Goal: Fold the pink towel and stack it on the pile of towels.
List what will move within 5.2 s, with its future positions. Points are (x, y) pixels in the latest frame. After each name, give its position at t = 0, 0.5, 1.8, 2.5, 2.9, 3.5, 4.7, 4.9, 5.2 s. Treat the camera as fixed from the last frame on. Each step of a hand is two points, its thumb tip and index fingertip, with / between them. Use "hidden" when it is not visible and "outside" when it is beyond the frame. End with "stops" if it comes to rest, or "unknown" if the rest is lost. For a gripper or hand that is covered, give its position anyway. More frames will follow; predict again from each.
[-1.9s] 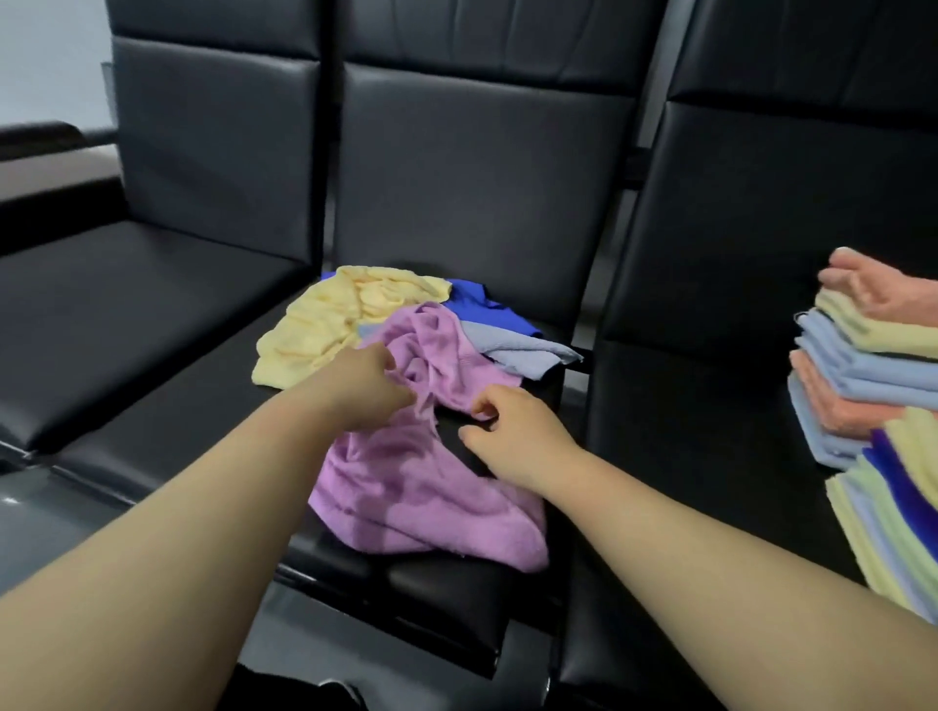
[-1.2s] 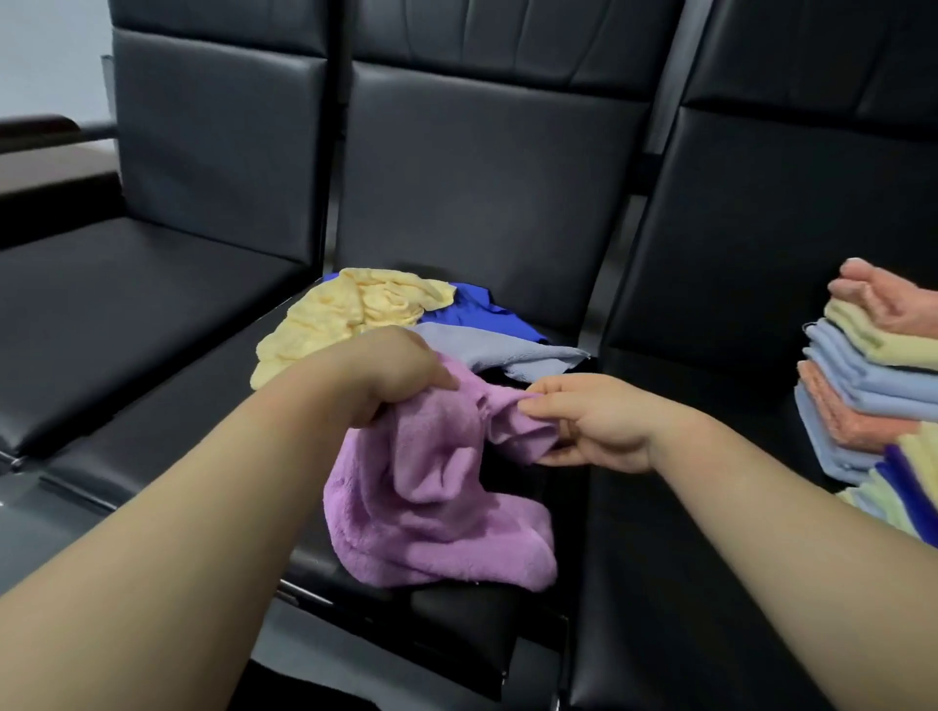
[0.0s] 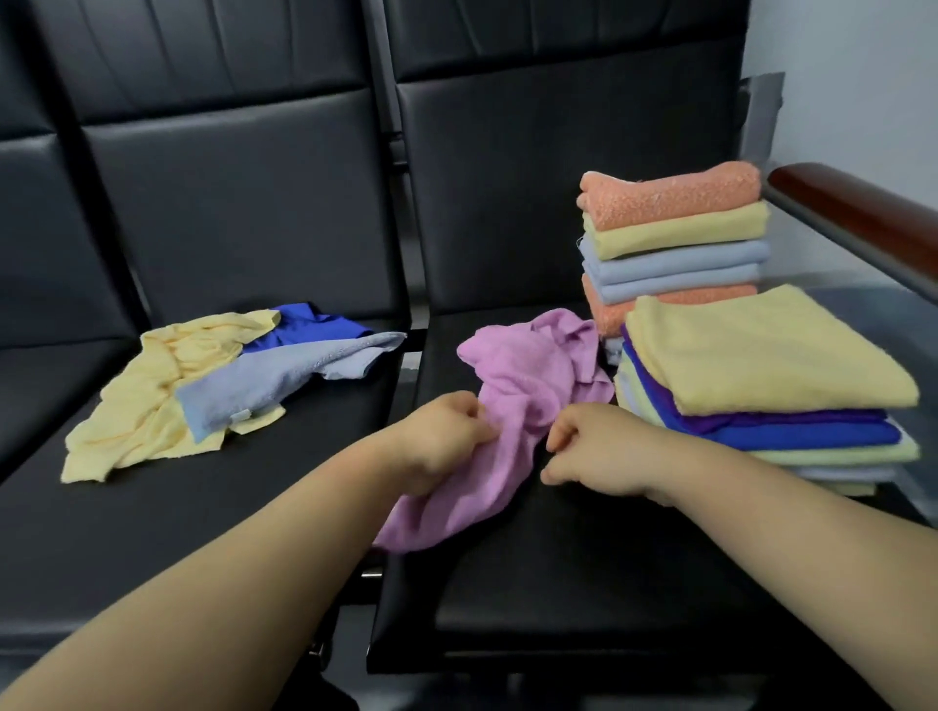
pink towel: (510, 418) (525, 414) (509, 406) (517, 408) (529, 415) (510, 411) (506, 417) (516, 424) (519, 394)
left hand: (494, 422)/(486, 429) (482, 423)/(461, 418) (516, 513)/(506, 473) (491, 390)/(492, 408) (488, 424)/(501, 425) (441, 357)/(444, 375) (448, 354)/(456, 344) (463, 475)/(442, 446) (454, 336)/(468, 321)
right hand: (545, 474)/(560, 463) (519, 472)/(529, 435) (532, 452)/(534, 410) (546, 462)/(577, 465) (535, 454)/(557, 443) (530, 458)/(541, 432) (552, 490)/(575, 464) (563, 425)/(572, 432) (547, 457)/(537, 409)

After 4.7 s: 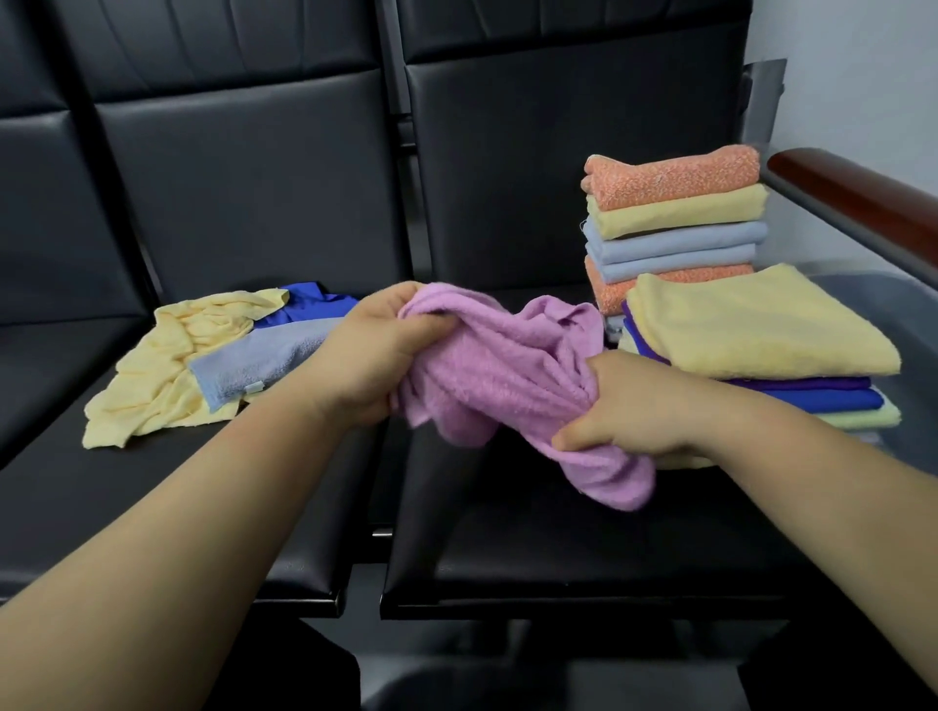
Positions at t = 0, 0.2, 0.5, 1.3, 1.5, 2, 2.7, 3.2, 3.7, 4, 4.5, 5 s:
pink towel: (513, 378) (522, 387) (525, 358) (525, 393) (512, 382) (506, 401) (498, 394) (463, 370) (442, 368) (436, 243) (477, 430) (482, 450)
left hand: (460, 318)/(466, 311) (472, 434)/(451, 410) (464, 303)/(477, 291) (479, 422)/(472, 380) (434, 375)/(446, 365) (441, 400)/(443, 378) (418, 421)/(423, 391) (417, 337)/(419, 313) (336, 323)/(344, 316) (289, 217)/(293, 200) (393, 478)/(386, 425) (442, 415)/(432, 418)
right hand: (555, 449)/(577, 428) (566, 389)/(575, 396) (552, 415)/(542, 375) (580, 394)/(590, 399) (553, 380)/(549, 366) (581, 370)/(586, 381) (566, 371)/(547, 366) (533, 392)/(532, 386) (529, 334)/(524, 323) (566, 183)/(555, 179) (547, 457)/(572, 422) (538, 420)/(558, 423)

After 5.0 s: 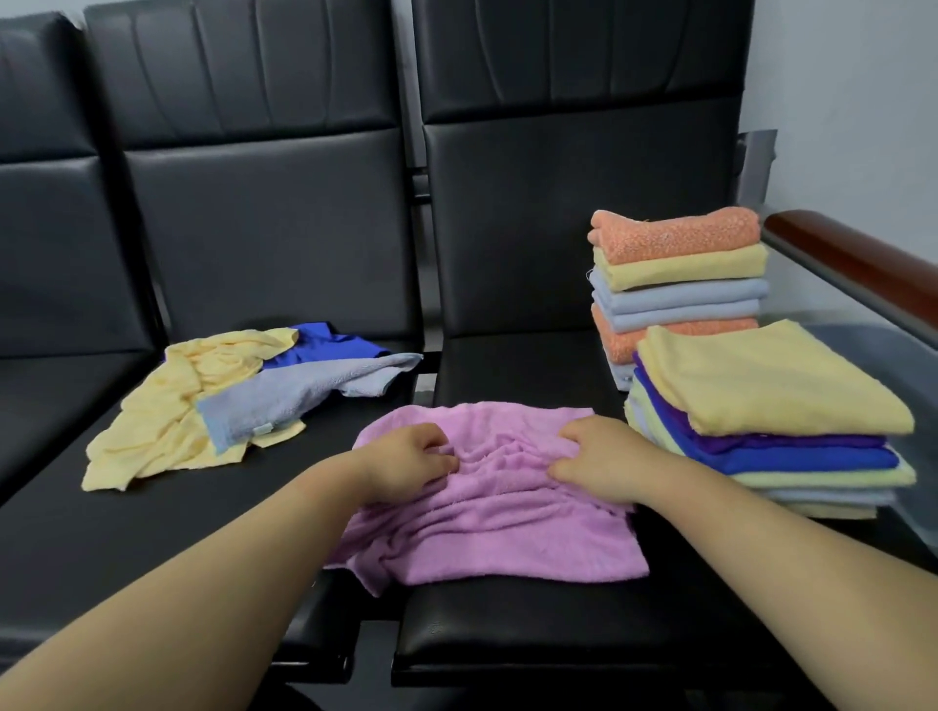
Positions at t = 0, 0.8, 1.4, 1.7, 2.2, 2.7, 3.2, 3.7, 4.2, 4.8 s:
pink towel: (495, 498) (493, 524) (492, 525) (490, 529) (491, 529) (496, 531) (501, 535) (488, 512) stops
left hand: (455, 462)/(444, 464) (416, 417)/(404, 430) (433, 424)/(420, 424) (436, 450)/(429, 445) (435, 442)/(421, 442) (454, 421)/(446, 422) (450, 428)/(449, 428) (394, 423)/(377, 413) (360, 451)/(354, 456) (327, 435)/(311, 423)
right hand: (553, 469)/(573, 472) (590, 435)/(585, 432) (596, 425)/(593, 421) (575, 421)/(580, 417) (594, 427)/(580, 427) (591, 426)/(589, 430) (570, 432)/(584, 429) (569, 381)/(573, 389) (586, 380)/(587, 389) (587, 390)/(581, 396)

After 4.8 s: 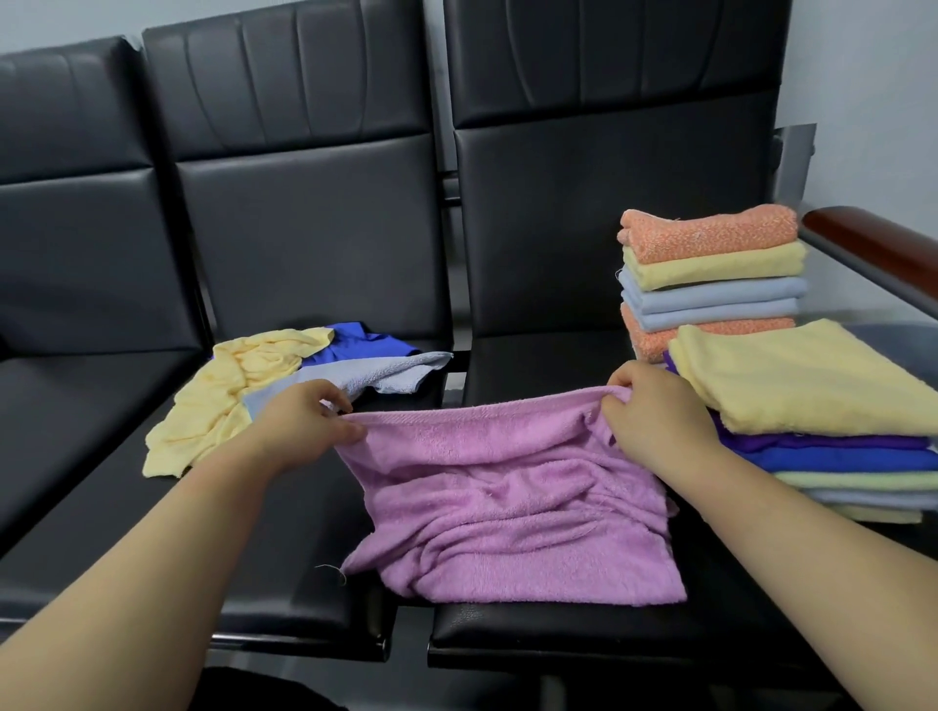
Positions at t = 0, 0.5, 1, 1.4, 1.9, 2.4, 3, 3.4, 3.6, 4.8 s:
pink towel: (513, 501) (489, 445) (449, 314) (464, 435) (467, 490) (478, 491) (484, 482) (476, 474) (485, 465) (510, 428)
left hand: (363, 430)/(349, 417) (339, 352)/(345, 350) (269, 262)/(274, 274) (313, 411)/(300, 439) (305, 441)/(311, 460) (328, 414)/(333, 432) (342, 409)/(338, 426) (354, 457)/(337, 467) (384, 409)/(380, 420) (464, 373)/(461, 386)
right hand: (616, 389)/(610, 394) (601, 347)/(597, 344) (635, 235)/(632, 249) (614, 412)/(606, 413) (592, 425)/(587, 435) (564, 391)/(564, 404) (567, 382)/(577, 369) (577, 410)/(600, 386) (587, 421)/(604, 424) (576, 381)/(582, 387)

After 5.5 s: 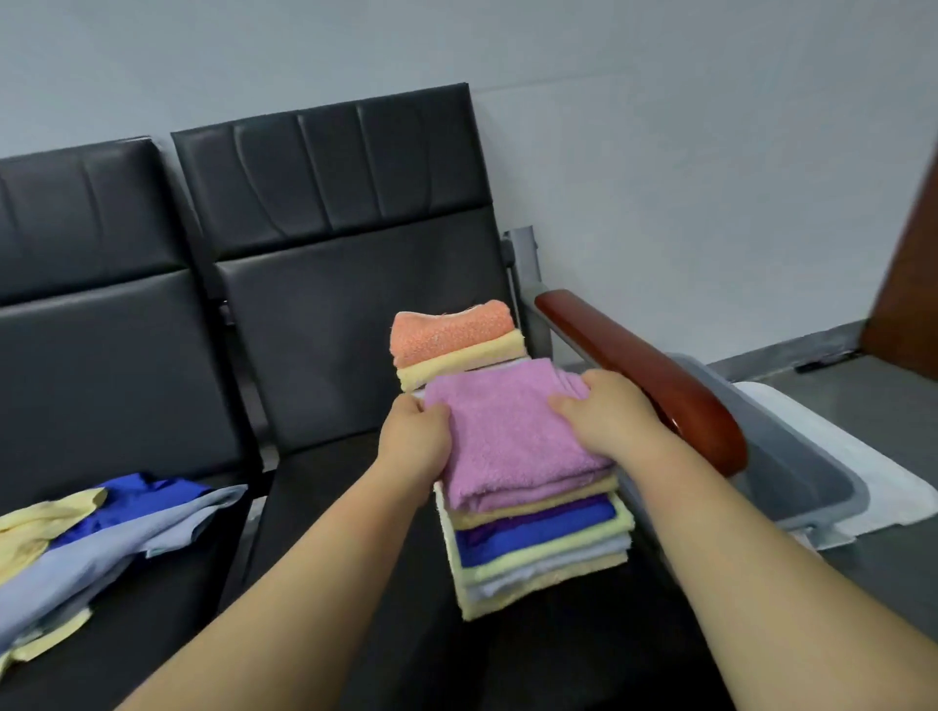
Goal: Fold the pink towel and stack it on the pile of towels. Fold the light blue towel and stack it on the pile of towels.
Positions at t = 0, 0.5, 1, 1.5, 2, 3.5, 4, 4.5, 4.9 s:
pink towel: (510, 428) (495, 448) (572, 409) stops
light blue towel: (95, 560) (95, 560) (95, 560) (108, 561) (137, 597) (307, 585) (276, 580) (269, 563) (248, 451)
left hand: (435, 406)/(436, 413) (420, 438)/(403, 448) (144, 569)/(129, 580) (55, 621)/(54, 620) (50, 558)/(43, 579) (267, 562)/(256, 579) (171, 605)/(169, 609) (136, 571)/(141, 580) (69, 460)/(90, 448)
right hand: (551, 395)/(571, 401) (520, 424)/(543, 405) (229, 563)/(244, 529) (169, 547)/(175, 527) (163, 564)/(189, 552) (341, 561)/(349, 565) (352, 506)/(384, 479) (349, 483)/(370, 462) (324, 354)/(339, 376)

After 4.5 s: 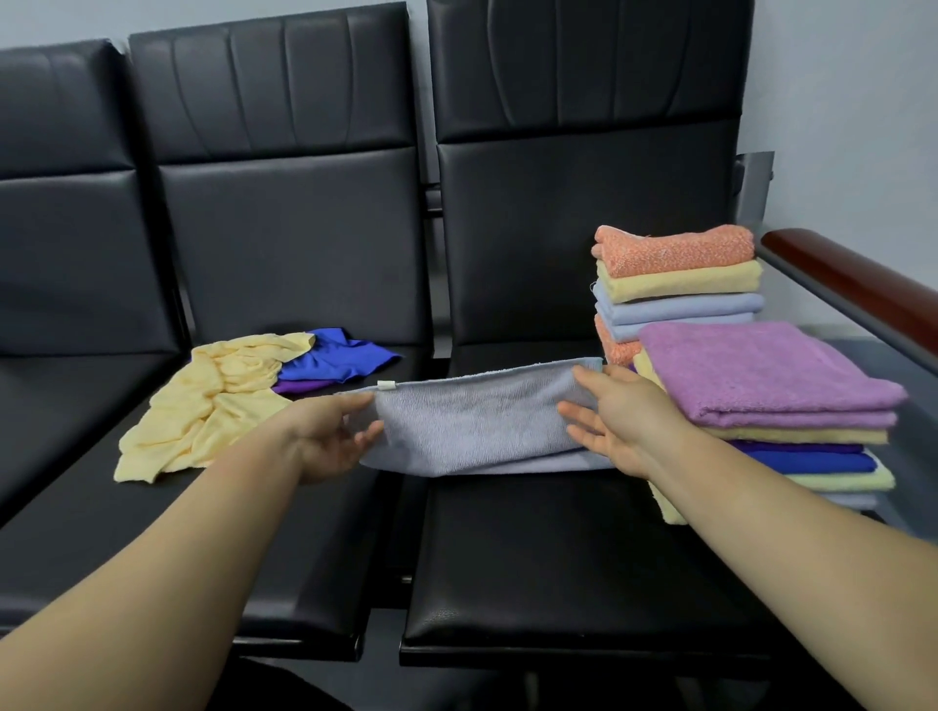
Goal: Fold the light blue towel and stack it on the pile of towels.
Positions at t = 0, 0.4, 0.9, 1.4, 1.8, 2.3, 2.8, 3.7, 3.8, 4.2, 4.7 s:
light blue towel: (476, 422) (480, 320) (485, 424) (489, 478) (494, 502) (507, 498) (506, 496) (526, 466) (526, 466) (523, 465) (521, 446)
left hand: (378, 396)/(378, 405) (351, 288)/(365, 282) (384, 430)/(383, 441) (369, 435)/(376, 451) (392, 423)/(390, 445) (418, 407)/(419, 423) (444, 428)/(423, 413) (507, 455)/(525, 445) (502, 468)/(523, 450) (486, 544)/(511, 524) (486, 490)/(483, 488)
right hand: (572, 368)/(583, 357) (581, 237)/(580, 264) (568, 435)/(575, 441) (585, 448)/(592, 463) (594, 448)/(608, 461) (622, 461)/(624, 449) (573, 459)/(585, 433) (569, 512)/(564, 518) (569, 515)/(560, 519) (560, 505)/(546, 519) (524, 502)/(569, 529)

